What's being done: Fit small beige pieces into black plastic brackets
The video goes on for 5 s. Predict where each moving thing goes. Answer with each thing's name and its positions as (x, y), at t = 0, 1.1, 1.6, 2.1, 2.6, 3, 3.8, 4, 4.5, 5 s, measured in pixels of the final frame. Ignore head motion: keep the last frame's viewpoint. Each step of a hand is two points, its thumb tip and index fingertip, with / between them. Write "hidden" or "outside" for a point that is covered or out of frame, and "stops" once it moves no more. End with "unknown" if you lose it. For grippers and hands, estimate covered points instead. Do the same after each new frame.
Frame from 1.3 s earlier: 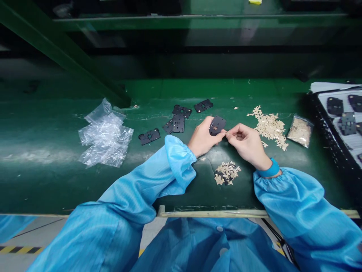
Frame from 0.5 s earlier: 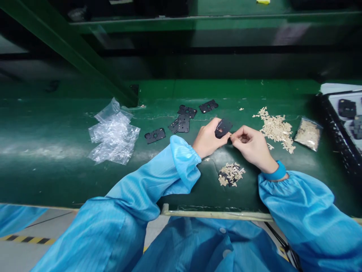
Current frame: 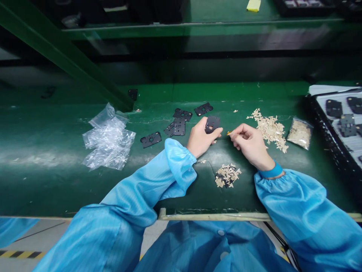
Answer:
black plastic bracket: (213, 124) (215, 127) (214, 125) (213, 126) (212, 126) (212, 124) (219, 129) stops
left hand: (222, 129)/(216, 127) (225, 133)/(218, 129) (226, 132)/(218, 127) (228, 136)/(216, 126) (228, 136)/(215, 124) (218, 121)/(215, 124) (221, 129)/(221, 128) stops
right hand: (233, 139)/(232, 138) (235, 132)/(234, 133) (245, 118)/(247, 129) (228, 137)/(229, 144) (228, 138)/(228, 143) (230, 135)/(232, 137) (228, 141)/(233, 144) (227, 141)/(232, 144) (226, 140)/(231, 141) (228, 141)/(231, 141)

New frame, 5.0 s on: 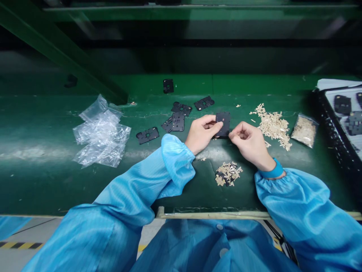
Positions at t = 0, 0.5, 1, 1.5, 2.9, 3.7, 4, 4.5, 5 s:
right hand: (230, 137)/(232, 138) (230, 138)/(234, 138) (228, 137)/(232, 138) (229, 137)/(232, 137) (229, 135)/(235, 137) (231, 130)/(234, 135) stops

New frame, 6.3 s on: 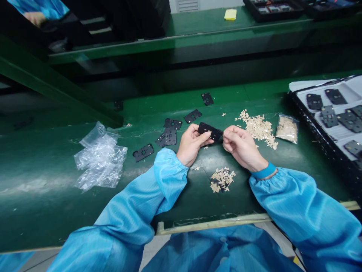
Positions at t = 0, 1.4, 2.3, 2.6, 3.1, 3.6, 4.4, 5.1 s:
black plastic bracket: (210, 132) (209, 133) (210, 135) (236, 115) (275, 85) stops
black plastic bracket: (118, 105) (118, 105) (118, 105) (118, 105) (118, 105) (152, 102) (176, 100) (189, 121)
left hand: (213, 133)/(203, 132) (212, 133)/(202, 133) (215, 135)/(203, 135) (212, 129)/(209, 138) (213, 131)/(209, 138) (169, 101)/(169, 106) (174, 103)/(171, 104) (192, 118)/(193, 120)
right hand: (222, 132)/(227, 138) (219, 135)/(221, 136) (218, 136)/(219, 136) (233, 125)/(234, 127) (214, 141)/(212, 144) (213, 142)/(211, 145) (214, 142)/(212, 145) (223, 129)/(222, 130)

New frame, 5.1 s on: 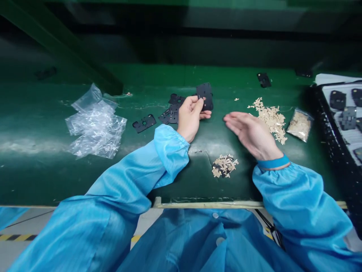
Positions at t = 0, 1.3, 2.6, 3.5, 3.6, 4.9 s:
black plastic bracket: (204, 96) (223, 113) (217, 110) (218, 111) (218, 112) (243, 114)
left hand: (202, 97)/(202, 99) (216, 107)/(212, 107) (225, 121)/(220, 113) (225, 123)/(218, 115) (224, 124)/(218, 115) (224, 125)/(216, 117)
right hand: (234, 114)/(232, 116) (227, 152)/(229, 153) (228, 128)/(224, 126) (226, 127)/(228, 127) (226, 127)/(227, 128) (224, 130)/(226, 130)

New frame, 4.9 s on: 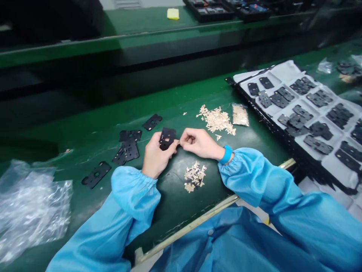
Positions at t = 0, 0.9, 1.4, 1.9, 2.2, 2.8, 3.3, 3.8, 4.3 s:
black plastic bracket: (167, 138) (165, 139) (176, 122) (165, 135) (170, 134) (169, 135) (169, 134) (168, 136) hidden
small beige adhesive piece: (179, 141) (177, 143) (182, 132) (179, 140) (182, 138) (181, 137) (180, 138) (180, 137) hidden
left hand: (180, 141)/(171, 137) (180, 143)/(170, 137) (187, 132)/(178, 122) (180, 138)/(173, 133) stops
right hand: (182, 146)/(184, 145) (180, 146)/(182, 145) (185, 138)/(187, 137) (183, 141)/(185, 141) (185, 140)/(186, 140) (185, 136)/(188, 137) (183, 140)/(183, 139) (186, 136)/(184, 138) (203, 114)/(204, 120)

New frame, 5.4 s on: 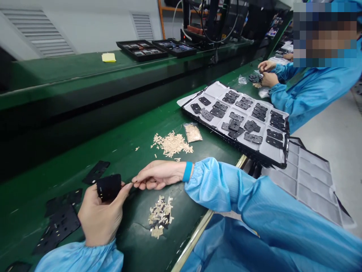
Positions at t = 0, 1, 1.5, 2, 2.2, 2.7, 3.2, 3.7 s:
black plastic bracket: (109, 187) (111, 183) (125, 178) (124, 179) (126, 179) stops
small beige adhesive piece: (133, 183) (130, 181) (139, 180) stops
left hand: (130, 183)/(115, 181) (114, 178)/(119, 172) (127, 179)/(122, 177) (125, 179)/(120, 174) (127, 180)/(123, 174) stops
right hand: (130, 182)/(136, 187) (134, 181)/(135, 180) (142, 180)/(144, 179) stops

